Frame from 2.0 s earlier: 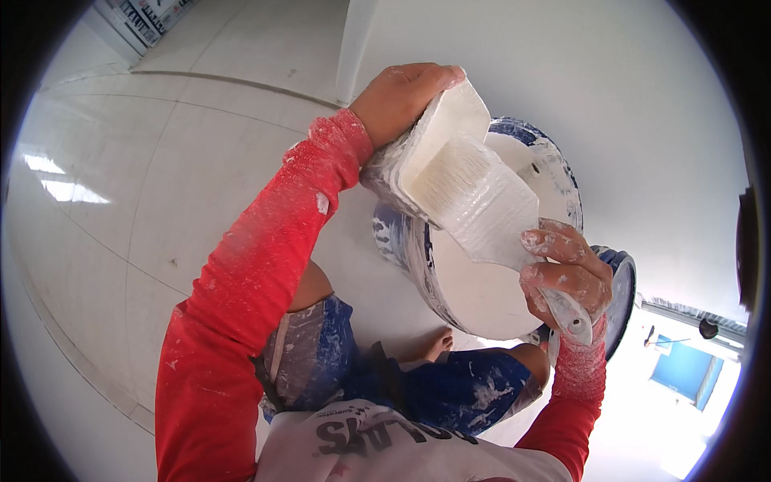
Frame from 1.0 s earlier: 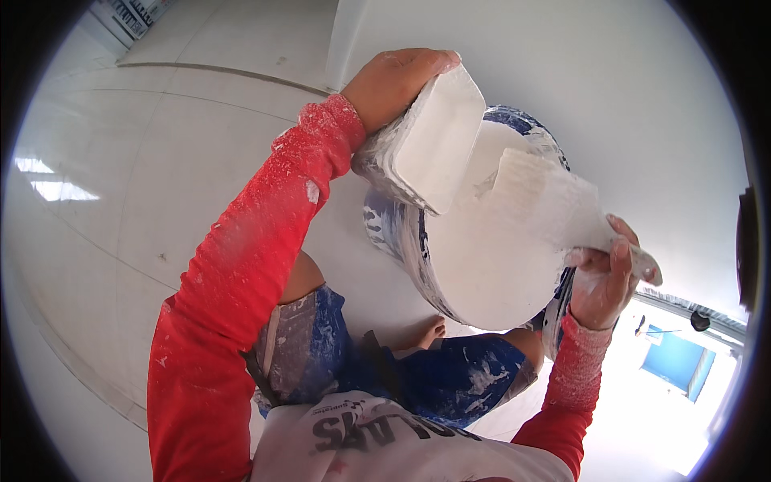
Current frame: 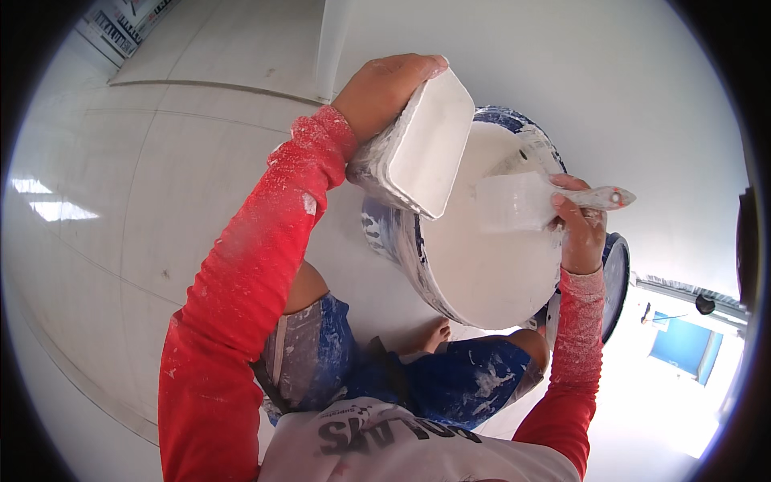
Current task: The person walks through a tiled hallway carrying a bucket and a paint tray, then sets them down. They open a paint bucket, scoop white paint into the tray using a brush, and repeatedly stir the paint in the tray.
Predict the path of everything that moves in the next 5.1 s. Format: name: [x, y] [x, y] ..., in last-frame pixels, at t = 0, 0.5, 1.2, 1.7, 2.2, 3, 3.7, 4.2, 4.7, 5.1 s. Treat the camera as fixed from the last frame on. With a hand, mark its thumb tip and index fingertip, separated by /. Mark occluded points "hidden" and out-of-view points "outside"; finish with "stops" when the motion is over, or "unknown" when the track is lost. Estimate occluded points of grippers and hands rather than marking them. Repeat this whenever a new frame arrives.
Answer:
wide paint brush: [545, 201] [509, 162] [526, 209] [522, 189] [494, 224] [435, 213] [546, 173] [506, 195] [540, 220] [516, 193]
left hand: [437, 65]/[442, 70] [439, 62]/[440, 82] [439, 66]/[436, 81] [431, 63]/[432, 82] [431, 64]/[432, 80] [418, 63]/[420, 84] [424, 59]/[426, 87] [423, 60]/[426, 84] [415, 73]/[424, 84] [416, 70]/[425, 78]
right hand: [556, 200]/[552, 184] [536, 172]/[523, 149] [570, 218]/[562, 197] [525, 230]/[536, 200] [502, 282]/[513, 248] [438, 223]/[434, 211] [598, 185]/[582, 160] [517, 209]/[526, 186] [581, 233]/[582, 209] [524, 237]/[526, 214]

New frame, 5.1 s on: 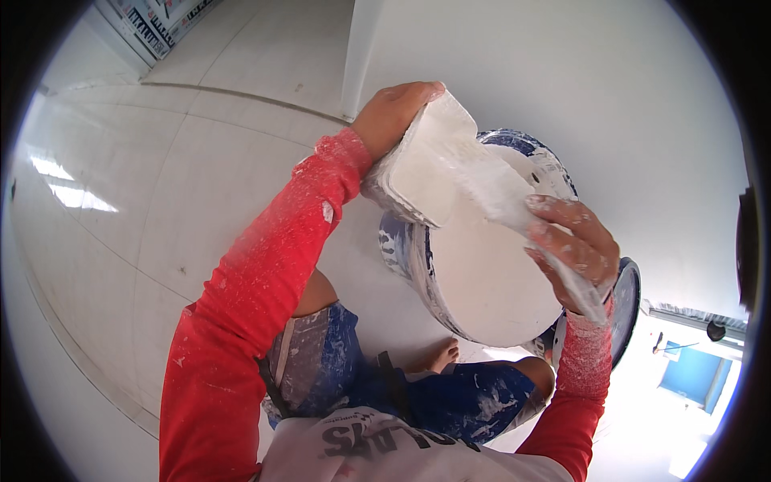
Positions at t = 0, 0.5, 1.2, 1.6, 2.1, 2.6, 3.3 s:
wide paint brush: [520, 211] [497, 237] [538, 160] [567, 237] [460, 205] [554, 228] [524, 194]
left hand: [431, 92]/[441, 101] [438, 83]/[439, 108] [424, 77]/[431, 98] [428, 81]/[432, 102] [439, 80]/[442, 100] [443, 81]/[446, 104] [445, 82]/[447, 103]
right hand: [528, 255]/[529, 231] [512, 301]/[514, 272] [556, 185]/[559, 159] [595, 267]/[599, 238] [451, 216]/[447, 204] [584, 232]/[573, 216] [545, 204]/[543, 184]

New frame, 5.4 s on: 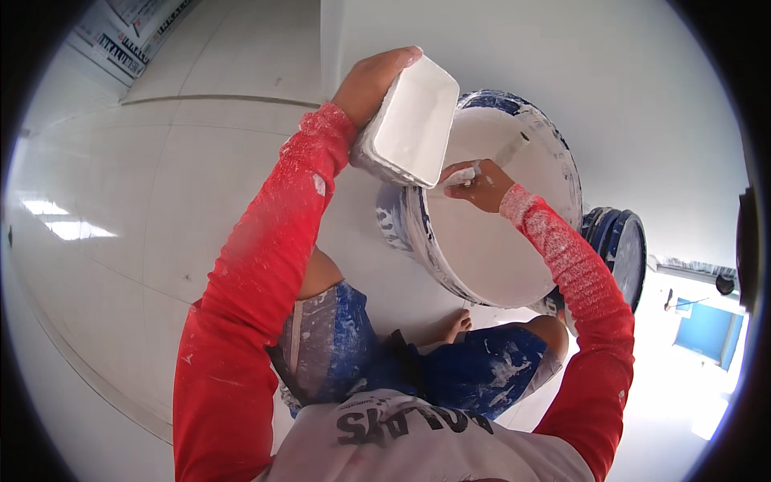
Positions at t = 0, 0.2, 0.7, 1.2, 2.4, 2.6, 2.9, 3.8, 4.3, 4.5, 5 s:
wide paint brush: [455, 180] [497, 170] [543, 141] [507, 157] [494, 165] [493, 176] [513, 201] [528, 177] [576, 163] [516, 135] [518, 179]
left hand: [411, 51]/[421, 67] [415, 49]/[422, 67] [416, 47]/[424, 67] [418, 60]/[419, 46] [423, 59]/[430, 49] [416, 60]/[423, 45] [416, 64]/[422, 44] [423, 57]/[435, 56] [426, 50]/[432, 66] [424, 46]/[430, 58] [419, 55]/[425, 61]
right hand: [454, 190]/[449, 181] [490, 189]/[484, 175] [594, 148]/[584, 135] [538, 165]/[533, 151] [514, 209]/[509, 192] [516, 230]/[514, 212] [551, 258]/[554, 242] [524, 189]/[519, 169] [613, 166]/[597, 139] [566, 146]/[550, 120] [554, 197]/[555, 174]

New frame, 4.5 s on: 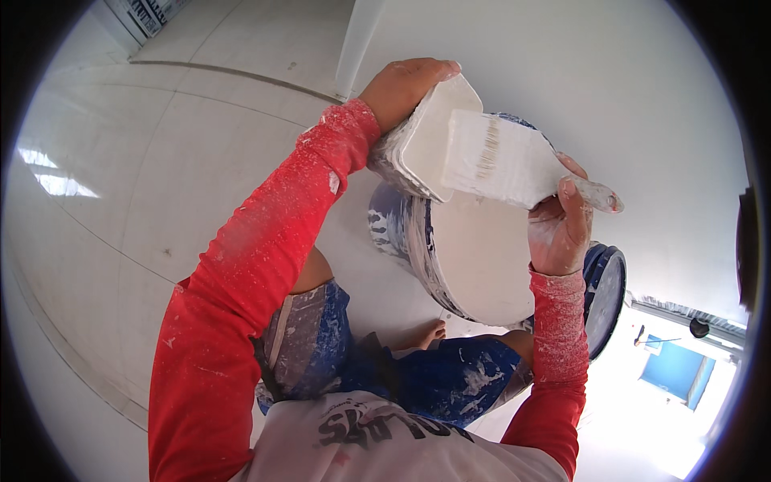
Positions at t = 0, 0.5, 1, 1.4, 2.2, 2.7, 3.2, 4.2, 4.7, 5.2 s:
wide paint brush: [524, 166] [520, 209] [524, 194] [497, 213] [531, 162] [552, 189] [456, 190] [505, 176] [524, 205] [522, 188]
left hand: [455, 66]/[455, 78] [448, 74]/[450, 79] [445, 75]/[449, 83] [439, 82]/[450, 75] [433, 64]/[435, 86] [439, 68]/[439, 89] [445, 68]/[443, 88] [446, 71]/[448, 80] stops
right hand: [570, 185]/[558, 158] [551, 230]/[555, 209] [531, 233]/[548, 209] [507, 264]/[512, 234] [539, 188]/[548, 160] [564, 201]/[562, 182] [446, 202]/[444, 187] [529, 188]/[523, 162] [562, 221]/[557, 199] [529, 223]/[536, 202]

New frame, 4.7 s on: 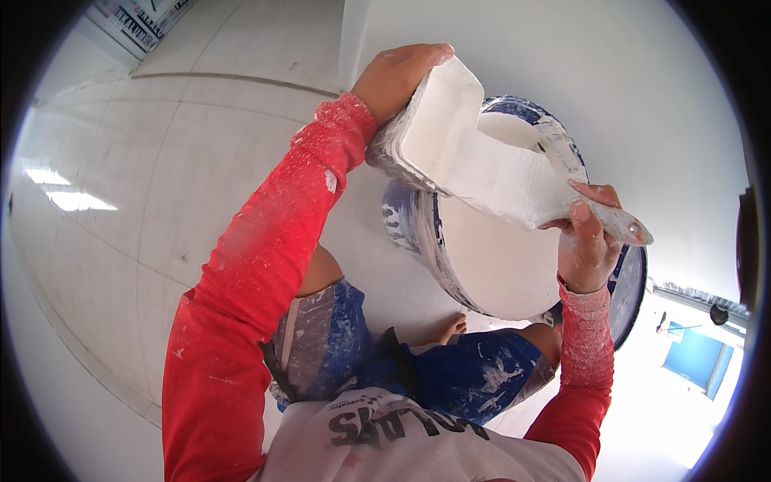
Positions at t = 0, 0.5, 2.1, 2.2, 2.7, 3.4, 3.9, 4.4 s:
wide paint brush: [540, 193] [536, 175] [478, 182] [519, 179] [575, 187] [527, 178] [588, 195] [490, 177]
right hand: [581, 209]/[574, 185] [545, 212]/[552, 190] [472, 195]/[466, 187] [511, 194]/[503, 183] [608, 187]/[592, 167] [553, 189]/[550, 168] [630, 216]/[621, 193] [503, 229]/[500, 203]

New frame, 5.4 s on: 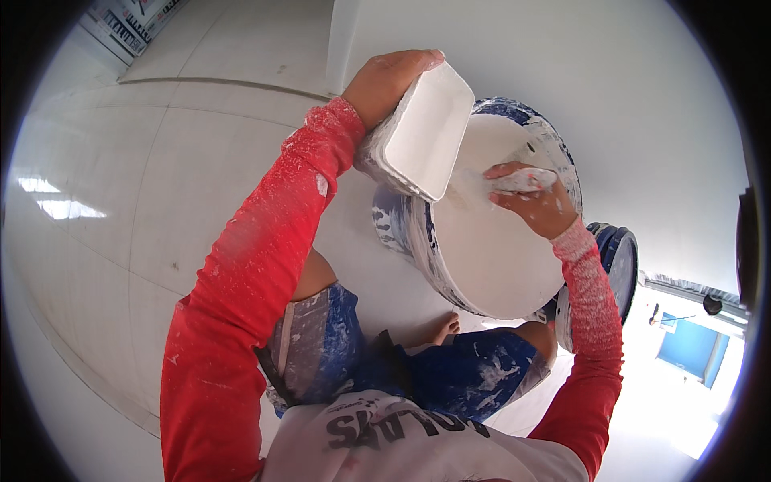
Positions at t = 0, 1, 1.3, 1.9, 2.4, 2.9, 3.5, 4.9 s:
wide paint brush: [506, 183] [537, 150] [506, 171] [558, 199] [481, 180] [510, 211] [466, 186] [512, 189]
left hand: [429, 70]/[440, 69] [436, 59]/[440, 70] [435, 58]/[438, 70] [443, 55]/[443, 73] [437, 58]/[440, 71] [439, 56]/[440, 69] [432, 61]/[442, 68] [442, 55]/[445, 63]
right hand: [497, 202]/[494, 186] [587, 166]/[574, 140] [534, 183]/[532, 159] [596, 226]/[602, 195] [499, 231]/[491, 210] [530, 275]/[529, 249] [463, 200]/[455, 191] [543, 219]/[556, 201]

